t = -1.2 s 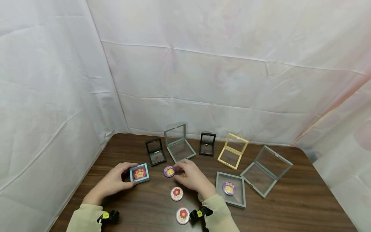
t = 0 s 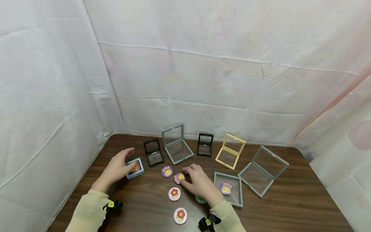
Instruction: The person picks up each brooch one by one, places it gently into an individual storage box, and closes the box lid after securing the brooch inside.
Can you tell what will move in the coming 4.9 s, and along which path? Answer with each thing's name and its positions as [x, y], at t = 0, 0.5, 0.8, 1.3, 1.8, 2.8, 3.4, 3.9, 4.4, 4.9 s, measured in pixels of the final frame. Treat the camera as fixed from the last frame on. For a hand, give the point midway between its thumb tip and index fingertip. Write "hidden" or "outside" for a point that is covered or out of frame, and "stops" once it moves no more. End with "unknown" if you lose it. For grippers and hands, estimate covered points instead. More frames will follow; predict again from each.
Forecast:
small black hinged display box: [154, 153] [154, 153] [154, 153] [155, 154] [154, 159] [154, 159] [156, 160] [157, 160] stops
round purple and yellow brooch: [180, 178] [180, 178] [180, 178] [181, 178] [182, 179] [186, 177] [187, 175] [187, 172] [187, 171] [183, 169]
left hand: [133, 156] [142, 144] [146, 142] [146, 145] [146, 149] [145, 150] [146, 150] [147, 151] stops
right hand: [180, 178] [177, 176] [176, 176] [178, 180] [178, 180] [184, 176] [187, 175] [185, 171] [186, 170] [183, 168]

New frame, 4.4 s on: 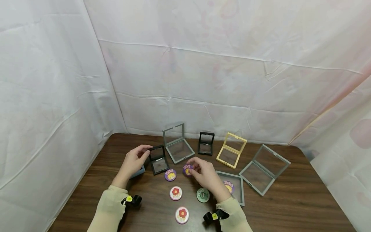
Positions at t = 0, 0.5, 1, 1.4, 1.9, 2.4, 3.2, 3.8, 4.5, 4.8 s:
round purple and yellow brooch: [188, 170] [185, 168] [173, 164] [169, 163] [166, 163] [163, 164] [161, 165] stops
right hand: [188, 169] [184, 167] [173, 162] [169, 161] [167, 162] [165, 164] stops

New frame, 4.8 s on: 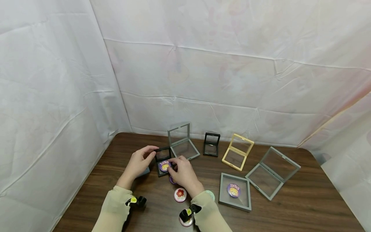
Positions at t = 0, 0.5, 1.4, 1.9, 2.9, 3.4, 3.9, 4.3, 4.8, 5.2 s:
left hand: [155, 151] [156, 156] [160, 165] stops
right hand: [167, 166] [170, 157] [169, 164] [171, 168] [171, 166] stops

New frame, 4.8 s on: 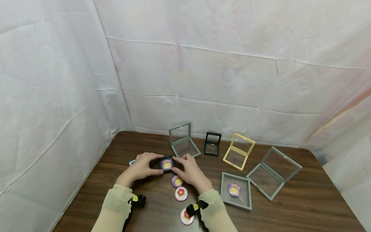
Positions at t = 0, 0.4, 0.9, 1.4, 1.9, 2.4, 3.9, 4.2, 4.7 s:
small black hinged display box: [166, 164] [167, 165] [166, 164] [166, 164] [163, 161] [161, 159] [158, 156] stops
round purple and yellow brooch: [166, 164] [167, 164] [166, 164] [166, 164] [163, 161] [161, 158] [158, 155] stops
left hand: [162, 165] [162, 165] [162, 165] [161, 164] [158, 161] [155, 159] [152, 156] [152, 155] [154, 150]
right hand: [171, 164] [171, 164] [171, 164] [172, 165] [174, 165] [180, 166] [203, 180] [206, 185] [205, 195]

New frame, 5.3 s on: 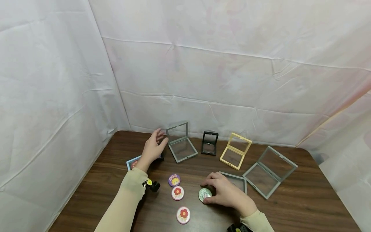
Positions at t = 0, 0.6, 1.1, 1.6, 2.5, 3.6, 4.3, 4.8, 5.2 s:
round green brooch: [205, 195] [205, 194] [205, 195] [205, 195] [205, 195] [205, 195] [205, 194] [206, 188] [206, 181]
medium grey hinged display box: [181, 141] [181, 141] [181, 142] [180, 144] [179, 146] [179, 148] stops
left hand: [162, 134] [169, 133] [169, 135] [169, 138] stops
right hand: [201, 195] [202, 197] [202, 197] [202, 197] [202, 198] [202, 198] [202, 195] [204, 186] [206, 180]

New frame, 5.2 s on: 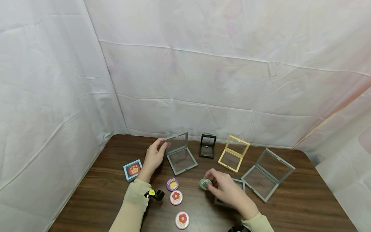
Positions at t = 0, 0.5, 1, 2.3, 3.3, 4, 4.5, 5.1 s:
round green brooch: [205, 184] [205, 180] [197, 168] [187, 161] stops
right hand: [205, 184] [205, 179] [197, 168] [186, 159] [184, 161] [184, 161] [190, 154] [195, 142]

